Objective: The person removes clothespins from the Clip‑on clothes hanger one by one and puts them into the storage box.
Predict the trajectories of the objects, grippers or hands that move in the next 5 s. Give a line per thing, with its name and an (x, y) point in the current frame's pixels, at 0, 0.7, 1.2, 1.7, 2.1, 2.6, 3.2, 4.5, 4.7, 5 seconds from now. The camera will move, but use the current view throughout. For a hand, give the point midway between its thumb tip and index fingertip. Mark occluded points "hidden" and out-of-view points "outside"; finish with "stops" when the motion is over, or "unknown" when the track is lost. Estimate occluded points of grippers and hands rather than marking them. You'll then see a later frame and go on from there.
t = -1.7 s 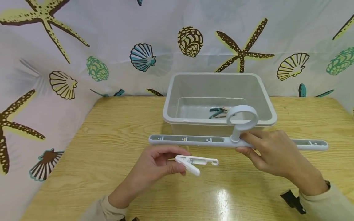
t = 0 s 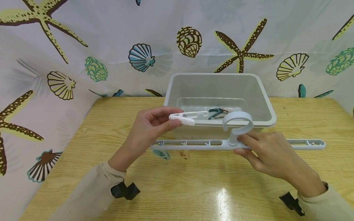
pale blue clip-on clothes hanger: (232, 144) (232, 145) (232, 146) (230, 147) (230, 147) (231, 147) (233, 146) (241, 140) stops
white clothespin: (185, 118) (186, 107) (188, 106) (177, 104) (173, 103) (172, 104) hidden hidden hidden hidden
light teal clothespin: (162, 153) (163, 156) (163, 157) (163, 158) (163, 159) (163, 158) (165, 157) (164, 146) (161, 149) (159, 150)
left hand: (171, 117) (175, 108) (177, 108) (169, 105) (165, 105) (164, 105) (163, 104) (180, 159) (182, 157) (180, 152)
right hand: (222, 144) (221, 144) (221, 145) (219, 145) (219, 145) (219, 145) (221, 144) (230, 141) stops

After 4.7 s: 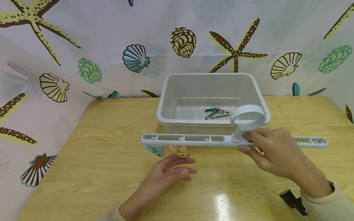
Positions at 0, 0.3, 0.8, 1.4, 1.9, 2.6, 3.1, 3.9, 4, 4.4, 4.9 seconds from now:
pale blue clip-on clothes hanger: (235, 141) (235, 142) (234, 145) (234, 145) (230, 145) (236, 141) (236, 141) (235, 142) (235, 142) (237, 142) (239, 140)
peach clothespin: (180, 151) (178, 152) (172, 162) (174, 158) (175, 160) (163, 147) (166, 148) (172, 152) stops
light teal clothespin: (155, 150) (154, 152) (151, 160) (154, 159) (149, 158) (142, 151) (144, 152) (149, 156) (150, 156) (151, 155) (157, 152)
left hand: (177, 158) (175, 153) (164, 155) (165, 154) (168, 153) (157, 142) (160, 145) (165, 149) stops
right hand: (225, 142) (225, 143) (222, 144) (221, 146) (218, 148) (224, 144) (224, 143) (224, 144) (224, 144) (225, 144) (227, 142)

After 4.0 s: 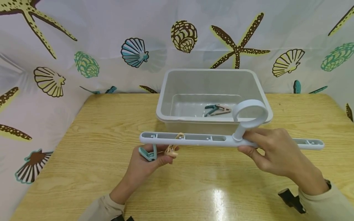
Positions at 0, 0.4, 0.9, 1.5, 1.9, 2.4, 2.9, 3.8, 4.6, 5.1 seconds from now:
pale blue clip-on clothes hanger: (237, 141) (238, 140) (241, 139) (243, 137) (243, 138) (242, 138) (244, 137) (243, 136) (239, 140) (237, 141)
peach clothespin: (172, 150) (172, 151) (173, 151) (175, 150) (176, 152) (177, 152) (179, 154) (190, 177) (179, 169) (173, 159)
light teal clothespin: (149, 154) (150, 153) (156, 150) (159, 147) (159, 147) (159, 147) (160, 145) (161, 144) (158, 146) (155, 148)
left hand: (164, 148) (165, 148) (166, 148) (166, 149) (167, 150) (167, 150) (169, 152) (179, 170) (169, 164) (164, 156)

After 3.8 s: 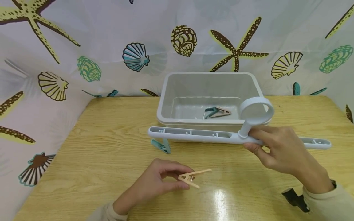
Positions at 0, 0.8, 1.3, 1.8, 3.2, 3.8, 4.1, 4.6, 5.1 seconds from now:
pale blue clip-on clothes hanger: (242, 138) (238, 141) (236, 142) (235, 143) (233, 143) (235, 139) (237, 138) (239, 137) (242, 132)
peach clothespin: (190, 178) (179, 170) (174, 160) (172, 149) (177, 114) (180, 112) (183, 110) (187, 107) (186, 108)
light teal clothespin: (162, 146) (159, 148) (156, 150) (152, 152) (157, 155) (159, 152) (159, 146) (160, 147) (163, 143)
left hand: (180, 172) (170, 166) (165, 157) (163, 147) (166, 117) (169, 115) (172, 113) (175, 110) (175, 110)
right hand: (230, 139) (224, 141) (223, 143) (222, 144) (222, 144) (225, 136) (227, 138) (227, 138) (230, 132)

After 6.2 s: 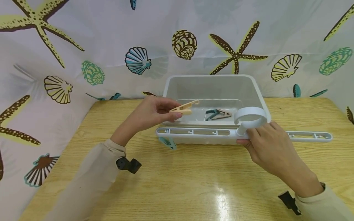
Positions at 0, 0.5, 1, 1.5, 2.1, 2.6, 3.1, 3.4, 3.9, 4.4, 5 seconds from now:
pale blue clip-on clothes hanger: (238, 133) (239, 134) (239, 133) (239, 134) (233, 141) (231, 146) (235, 148) (237, 147) (237, 145) (238, 148) (239, 144)
peach clothespin: (183, 109) (182, 108) (183, 118) stops
light teal clothespin: (168, 142) (168, 143) (167, 142) (166, 143) (160, 152) (156, 164) (153, 160) (152, 162) (145, 147) (139, 162) (134, 148)
left hand: (172, 112) (171, 110) (161, 112) (152, 134) (158, 153) (155, 160) (153, 159) (153, 165) (142, 143) (139, 161) (129, 141)
right hand: (229, 138) (230, 138) (230, 138) (229, 139) (221, 142) (220, 146) (223, 150) (223, 149) (226, 150) (227, 144) (226, 145)

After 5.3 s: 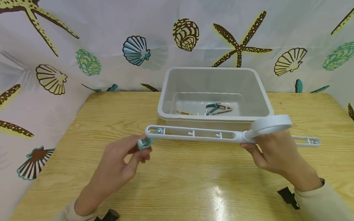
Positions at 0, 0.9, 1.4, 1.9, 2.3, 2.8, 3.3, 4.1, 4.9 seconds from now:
pale blue clip-on clothes hanger: (243, 137) (239, 146) (241, 140) (243, 139) (240, 139) (234, 139) (233, 137) (233, 137) (230, 138)
light teal clothespin: (145, 143) (150, 160) (155, 154) (157, 153) (149, 151) (140, 145) (140, 143) (132, 137) (134, 132)
left hand: (144, 144) (146, 147) (152, 144) (153, 147) (146, 149) (140, 143) (139, 142) (131, 138) (134, 135)
right hand: (228, 139) (225, 148) (228, 142) (230, 141) (227, 140) (222, 140) (220, 136) (221, 140) (218, 140)

